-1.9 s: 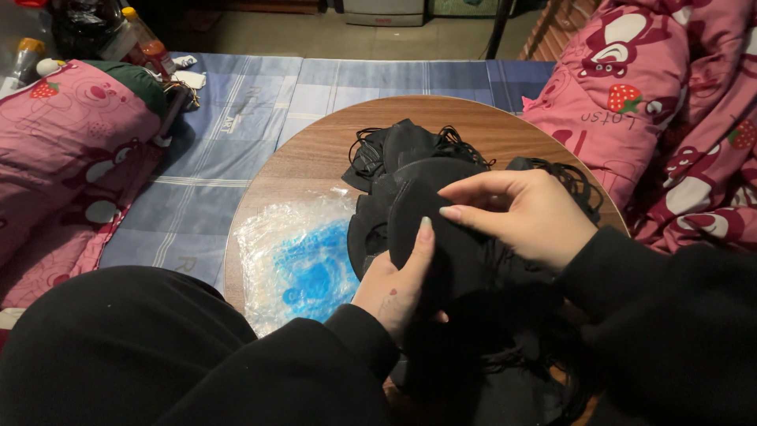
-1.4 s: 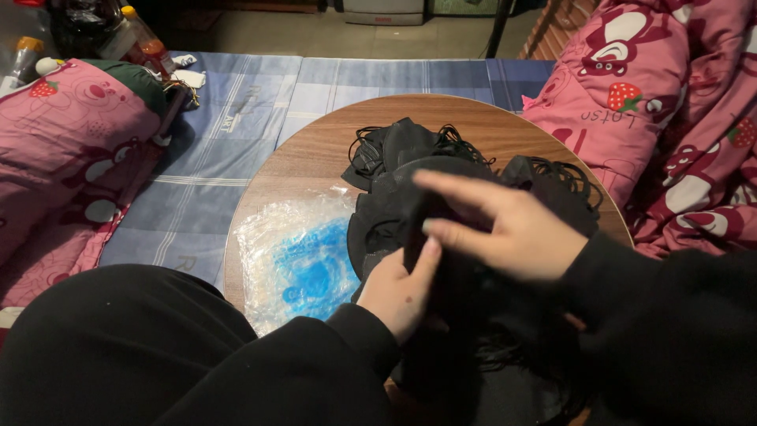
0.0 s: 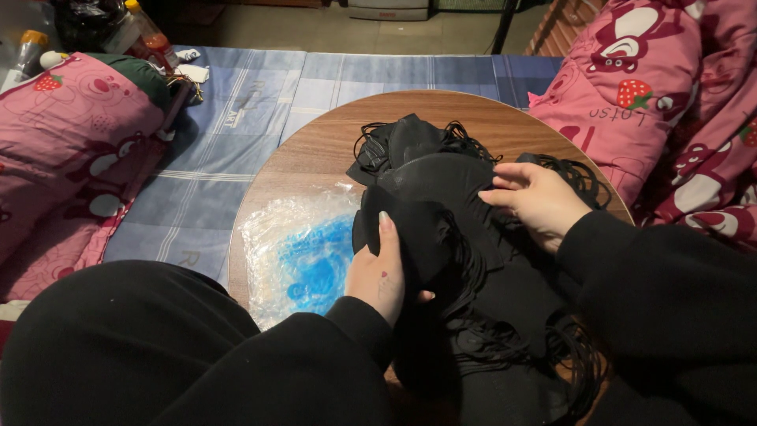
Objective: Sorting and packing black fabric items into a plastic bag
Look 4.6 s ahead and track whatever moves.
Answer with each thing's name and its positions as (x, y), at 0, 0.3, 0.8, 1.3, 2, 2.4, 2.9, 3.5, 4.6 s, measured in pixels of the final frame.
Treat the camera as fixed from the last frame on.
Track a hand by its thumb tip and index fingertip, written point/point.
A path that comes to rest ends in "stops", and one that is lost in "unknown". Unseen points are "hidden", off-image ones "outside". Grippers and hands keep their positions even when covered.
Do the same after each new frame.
stack of black face masks: (414, 240) (414, 241) (410, 234) (417, 228) (442, 244) (444, 244) (441, 239) (426, 231) (376, 214)
black face mask: (444, 183) (443, 183) (515, 132) (523, 116) (453, 235) hidden hidden hidden hidden
left hand: (388, 210)/(407, 245) (391, 211)/(407, 246) (376, 210)/(414, 244) (382, 200)/(426, 229) (445, 225)/(460, 262) (441, 232)/(451, 265) (441, 242)/(447, 269) (419, 224)/(416, 256) (369, 190)/(387, 226)
right hand: (482, 197)/(501, 171) (474, 196)/(482, 173) (553, 110)/(571, 86) (576, 92)/(586, 77) (444, 194)/(449, 187) (449, 193)/(446, 183) (445, 198)/(442, 176) (469, 240)/(459, 146) (471, 235)/(482, 217)

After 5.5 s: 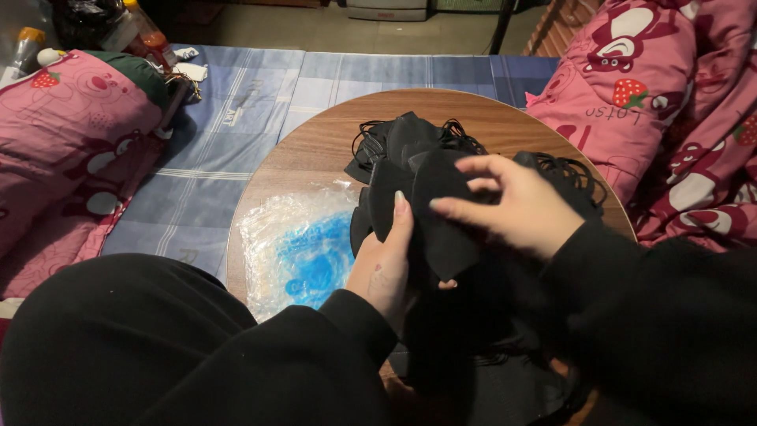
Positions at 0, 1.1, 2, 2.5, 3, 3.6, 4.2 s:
stack of black face masks: (396, 213) (435, 231) (433, 234) (429, 227) (429, 228) (426, 229) (394, 213)
black face mask: (450, 215) (442, 229) hidden hidden hidden hidden hidden
left hand: (396, 198)/(433, 215) (433, 209)/(456, 234) (435, 246)/(435, 254) (428, 251)/(425, 233) (426, 254)/(425, 241) (424, 255)/(422, 242) (400, 208)/(404, 222)
right hand: (438, 211)/(457, 169) (451, 208)/(445, 186) (434, 230)/(420, 184) (430, 222)/(421, 188) (431, 223)/(420, 190) (429, 225)/(418, 192) (497, 282)/(504, 245)

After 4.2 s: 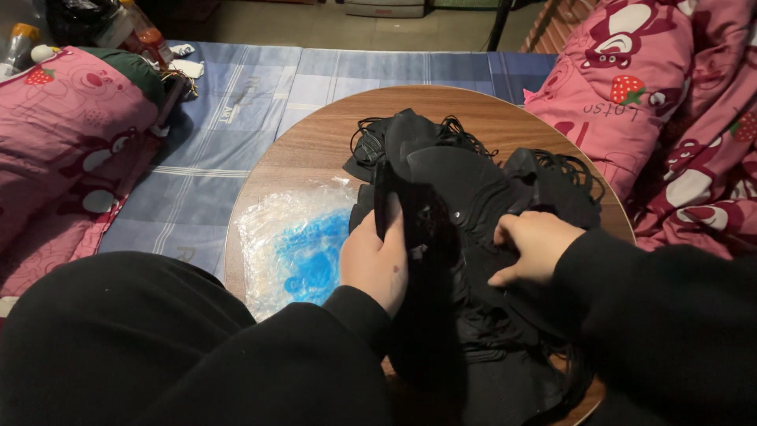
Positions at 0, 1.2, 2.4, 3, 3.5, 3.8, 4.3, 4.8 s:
stack of black face masks: (393, 211) (427, 222) (443, 233) (443, 235) (443, 229) (441, 229) (442, 230) (430, 222)
black face mask: (520, 278) (475, 229) (453, 231) hidden hidden hidden hidden hidden
left hand: (400, 206)/(403, 220) (431, 220)/(423, 233) (455, 211)/(456, 246) (444, 216)/(448, 248) (446, 248)/(438, 247) (449, 248)/(440, 249) (446, 251)/(440, 254) (428, 222)/(424, 233)
right hand: (496, 280)/(503, 243) (478, 197)/(473, 173) (466, 200)/(456, 185) (462, 201)/(458, 187) (417, 231)/(432, 186) (419, 236)/(429, 190) (418, 239)/(428, 190) (455, 241)/(458, 206)

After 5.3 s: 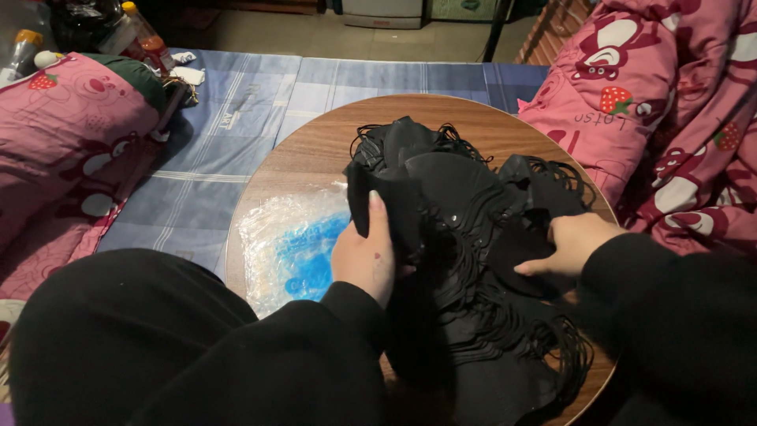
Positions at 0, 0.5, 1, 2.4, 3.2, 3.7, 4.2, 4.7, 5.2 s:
stack of black face masks: (384, 213) (391, 217) (403, 226) (441, 236) (433, 252) (413, 221) (411, 227) (417, 233) (416, 233)
black face mask: (523, 254) (521, 238) (443, 220) (448, 234) hidden hidden hidden hidden hidden
black face mask: hidden hidden hidden hidden (449, 176) (449, 176) (448, 179) (447, 180) (488, 109)
left hand: (372, 197)/(396, 228) (377, 201)/(400, 231) (396, 198)/(438, 223) (474, 220)/(463, 260) (464, 254)/(447, 290) (399, 191)/(396, 232) (398, 199)/(398, 235) (399, 203)/(403, 243) (400, 209)/(408, 243)
right hand: (526, 271)/(563, 251) (521, 262)/(516, 245) (469, 226)/(472, 223) (464, 203)/(457, 185) (440, 241)/(421, 213) (467, 223)/(468, 211) (478, 207)/(495, 175) (455, 219)/(453, 191) (513, 127)/(527, 119)

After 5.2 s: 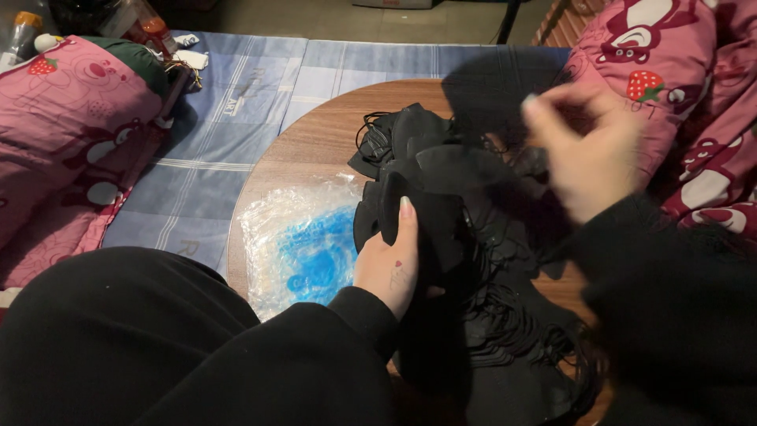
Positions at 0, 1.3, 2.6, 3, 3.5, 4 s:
stack of black face masks: (423, 227) (453, 231) (406, 210) (422, 216) (421, 222) (424, 223)
black face mask: (503, 95) (460, 228) hidden hidden hidden hidden
black face mask: hidden hidden (457, 171) (459, 169) (453, 177) (534, 89)
left hand: (407, 202)/(415, 236) (464, 225)/(474, 251) (387, 187)/(405, 206) (400, 193)/(415, 221) (408, 192)/(420, 227) (400, 192)/(437, 220)
right hand: (528, 114)/(544, 105) (456, 199)/(447, 179) (486, 191)/(492, 162) (483, 199)/(504, 162) (470, 212)/(484, 194) (574, 75)/(554, 74)

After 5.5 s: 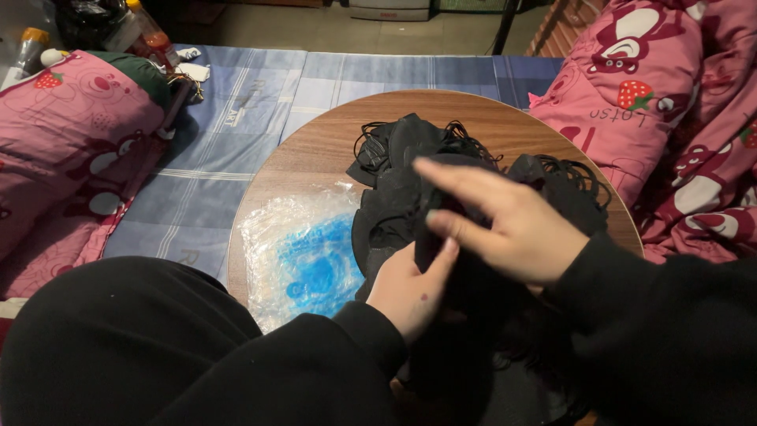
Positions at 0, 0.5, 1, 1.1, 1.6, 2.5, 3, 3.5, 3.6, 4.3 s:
stack of black face masks: (440, 243) (436, 244) (414, 227) (422, 231) (422, 238) (428, 238) (437, 242) (451, 247) (451, 246) (435, 248)
black face mask: (459, 168) (459, 168) (459, 168) (458, 182) (454, 183) (488, 169) (470, 222) (459, 231) (459, 231) hidden
left hand: (449, 249)/(450, 263) (431, 222)/(432, 258) (384, 199)/(401, 218) (390, 201)/(410, 226) (406, 195)/(420, 241) (398, 199)/(437, 226) (419, 206)/(450, 223) (487, 225)/(480, 253) (486, 231)/(479, 260) (452, 264)/(454, 272)
right hand: (441, 226)/(421, 172) (448, 244)/(432, 173) (482, 198)/(495, 168) (487, 200)/(505, 167) (483, 211)/(496, 175) (523, 148)/(518, 134) (467, 198)/(464, 170) (457, 215)/(442, 188) (456, 215)/(441, 189) (441, 259)/(419, 229)

